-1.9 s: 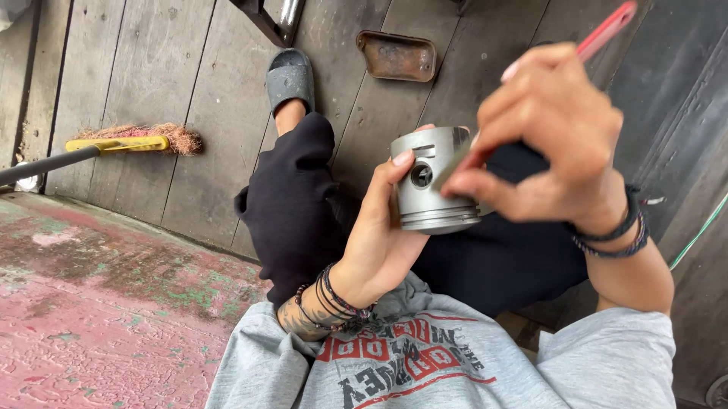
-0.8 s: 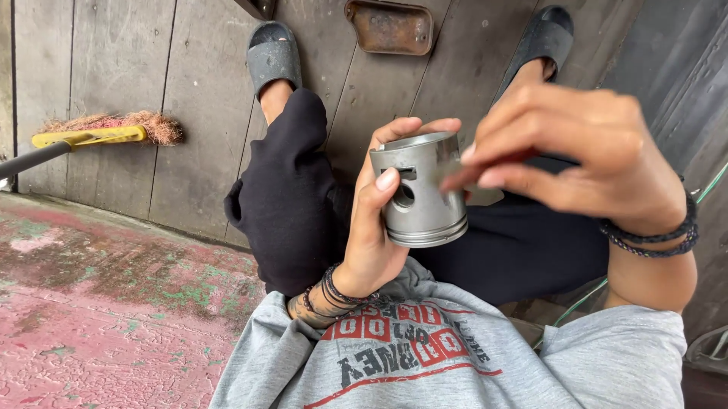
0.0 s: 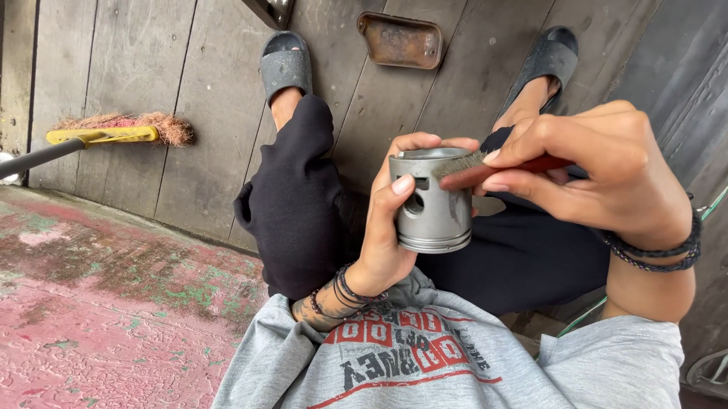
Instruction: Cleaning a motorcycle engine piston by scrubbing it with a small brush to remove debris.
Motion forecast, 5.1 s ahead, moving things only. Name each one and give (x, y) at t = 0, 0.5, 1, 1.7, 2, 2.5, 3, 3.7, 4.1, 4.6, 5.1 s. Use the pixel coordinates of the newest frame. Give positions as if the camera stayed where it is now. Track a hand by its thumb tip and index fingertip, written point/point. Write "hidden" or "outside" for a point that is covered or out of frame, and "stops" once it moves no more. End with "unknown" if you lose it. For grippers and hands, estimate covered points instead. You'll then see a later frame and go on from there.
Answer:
silver metal piston: (432, 201) (434, 207) (437, 207) (447, 216) (437, 210) stops
small red-handled brush: (535, 165) (500, 196) (541, 170) (565, 131) (573, 109) (579, 117) (581, 133) (591, 137) (587, 129) (586, 132) (582, 141)
left hand: (407, 183)/(434, 142) (404, 187)/(440, 137) (410, 189)/(442, 140) (424, 198)/(456, 144) (417, 193)/(446, 133) (420, 193)/(446, 129) (424, 195)/(451, 130) (426, 195)/(454, 132) (425, 195)/(454, 133) (423, 195)/(454, 140) (418, 197)/(452, 147)
right hand: (492, 189)/(509, 171) (486, 211)/(500, 193) (468, 223)/(482, 194) (450, 225)/(506, 177) (450, 204)/(512, 162) (443, 195)/(507, 164) (435, 212)/(492, 193) (446, 206)/(510, 186) (443, 200)/(506, 177) (447, 200)/(512, 177) (447, 223)/(504, 197)

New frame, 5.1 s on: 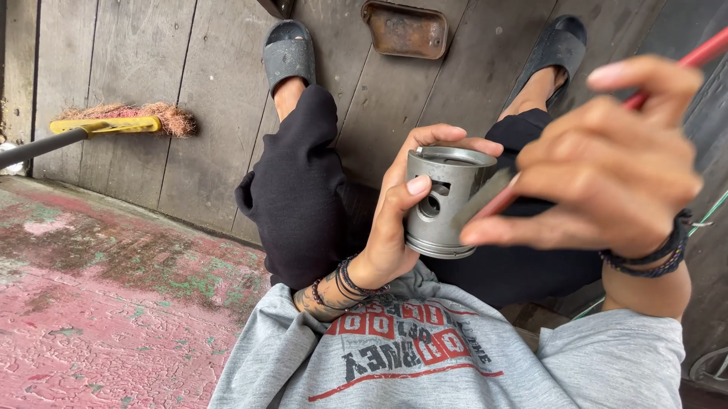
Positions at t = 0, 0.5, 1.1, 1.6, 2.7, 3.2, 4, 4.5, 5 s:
small red-handled brush: (597, 128) (597, 123) (607, 124) (618, 124) (591, 140) (594, 146) (558, 182) (591, 123) (583, 143)
right hand: (454, 214)/(513, 187) (457, 214)/(516, 179) (467, 223)/(526, 181) (505, 215)/(538, 175) (481, 155)/(529, 153) (542, 157)/(584, 112) (492, 195)/(495, 182) (518, 158)/(511, 150) (492, 190)/(485, 189)

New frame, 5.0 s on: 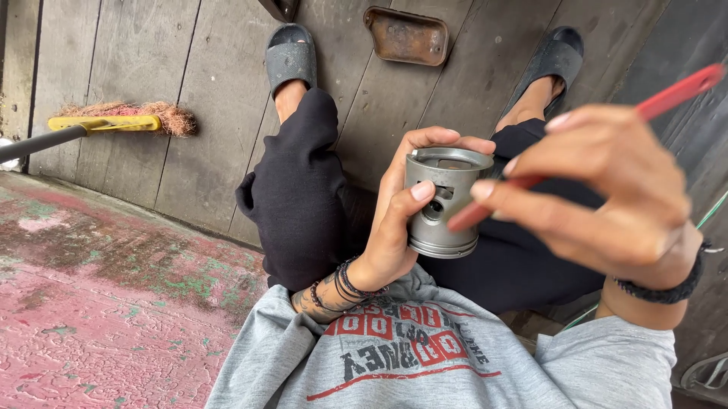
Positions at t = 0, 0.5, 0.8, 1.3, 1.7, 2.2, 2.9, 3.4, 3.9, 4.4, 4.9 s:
silver metal piston: (446, 203) (437, 192) (451, 190) (442, 195) (441, 196) (445, 206) (442, 206) (443, 210) (442, 207) stops
small red-handled brush: (582, 150) (553, 183) (569, 183) (564, 193) (569, 190) (578, 167) (541, 221) (540, 220) stops
left hand: (427, 193)/(454, 139) (390, 167)/(430, 125) (432, 189)/(432, 120) (428, 190)/(436, 127) (411, 174)/(442, 131) (414, 175)/(459, 140) (405, 175)/(465, 140) (405, 178)/(469, 145) (405, 176)/(464, 140) (405, 176)/(458, 134) (408, 175)/(454, 130)
right hand: (493, 194)/(487, 193) (500, 213)/(490, 204) (506, 215)/(491, 218) (509, 221)/(488, 220) (515, 210)/(498, 206) (524, 185)/(520, 180) (505, 245)/(500, 239) (514, 242)/(506, 237) stops

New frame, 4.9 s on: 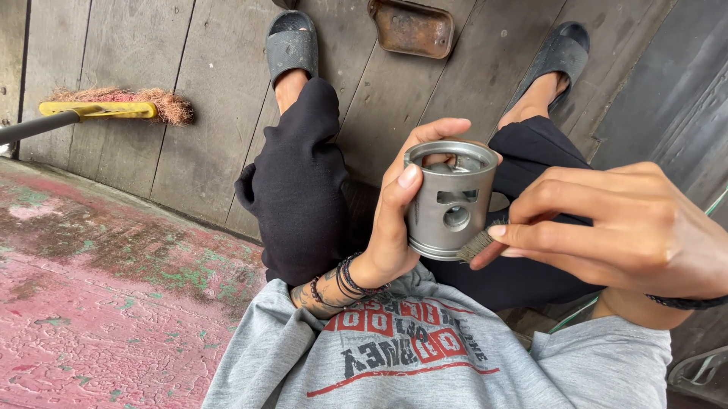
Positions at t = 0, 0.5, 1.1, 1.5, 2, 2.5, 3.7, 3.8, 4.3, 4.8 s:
silver metal piston: (449, 200) (460, 199) (462, 204) (464, 198) (464, 188) (453, 193) (463, 203) stops
small red-handled brush: (544, 217) (560, 197) (586, 179) (582, 194) (579, 218) (565, 222) (587, 177) (588, 178) (604, 160) (607, 157)
left hand: (415, 172)/(462, 126) (444, 191)/(466, 135) (456, 199)/(468, 138) (453, 189)/(468, 130) (451, 190)/(445, 110) (438, 189)/(462, 122) (436, 184)/(468, 125) (436, 185)/(468, 125) (435, 185)/(471, 129) (433, 187)/(465, 127)
right hand: (523, 241)/(515, 235) (514, 203)/(516, 200) (554, 204)/(538, 193) (534, 210)/(529, 197) (517, 233)/(510, 226) (500, 250)/(513, 236) (502, 236)/(502, 228) (498, 241)/(502, 228) (520, 202)/(533, 193) (525, 193)/(542, 186)

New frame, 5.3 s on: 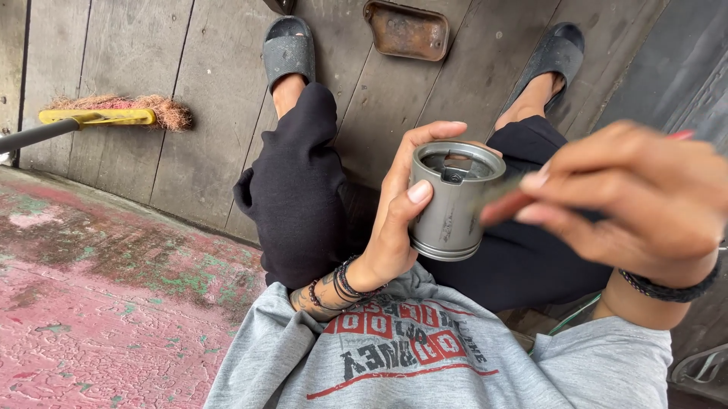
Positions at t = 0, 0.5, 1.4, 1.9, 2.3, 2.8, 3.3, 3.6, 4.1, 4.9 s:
small red-handled brush: (582, 176) (571, 191) (570, 189) (573, 187) (584, 168) (578, 179) (582, 175) (583, 181) (604, 152) (592, 172)
left hand: (426, 194)/(456, 126) (426, 190)/(457, 126) (433, 191)/(467, 134) (417, 168)/(450, 113) (459, 201)/(465, 125) (435, 184)/(467, 133) (436, 184)/(466, 133) (434, 183)/(462, 132) (442, 189)/(468, 133) (447, 189)/(468, 133)
right hand: (516, 205)/(533, 196) (516, 215)/(538, 203) (512, 222)/(542, 211) (519, 215)/(542, 204) (531, 200)/(552, 180) (513, 207)/(530, 189) (514, 197)/(535, 187) (496, 215)/(504, 204) (481, 215)/(519, 193) (461, 236)/(501, 230)

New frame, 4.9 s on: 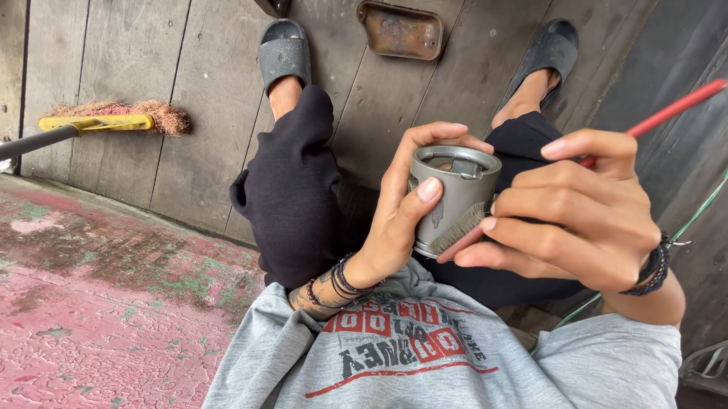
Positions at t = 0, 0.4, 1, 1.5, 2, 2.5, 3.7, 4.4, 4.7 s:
silver metal piston: (453, 202) (454, 207) (449, 220) (440, 201) (446, 198) (442, 190) (452, 201) (444, 197) (447, 195)
small red-handled brush: (580, 166) (609, 114) (575, 162) (549, 200) (541, 206) (546, 200) (543, 195) (549, 217) (549, 211)
left hand: (437, 187)/(458, 130) (431, 183)/(463, 127) (423, 200)/(463, 143) (408, 185)/(440, 123) (439, 193)/(457, 123) (406, 169)/(440, 117) (428, 182)/(452, 135) (412, 177)/(446, 127) (418, 176)/(444, 122)
right hand: (453, 233)/(493, 226) (556, 144)/(594, 111) (535, 203)/(554, 178) (507, 229)/(533, 217) (497, 236)/(530, 222) (497, 227)/(526, 217) (509, 225)/(542, 220) (496, 245)/(524, 229) (501, 240)/(533, 226)

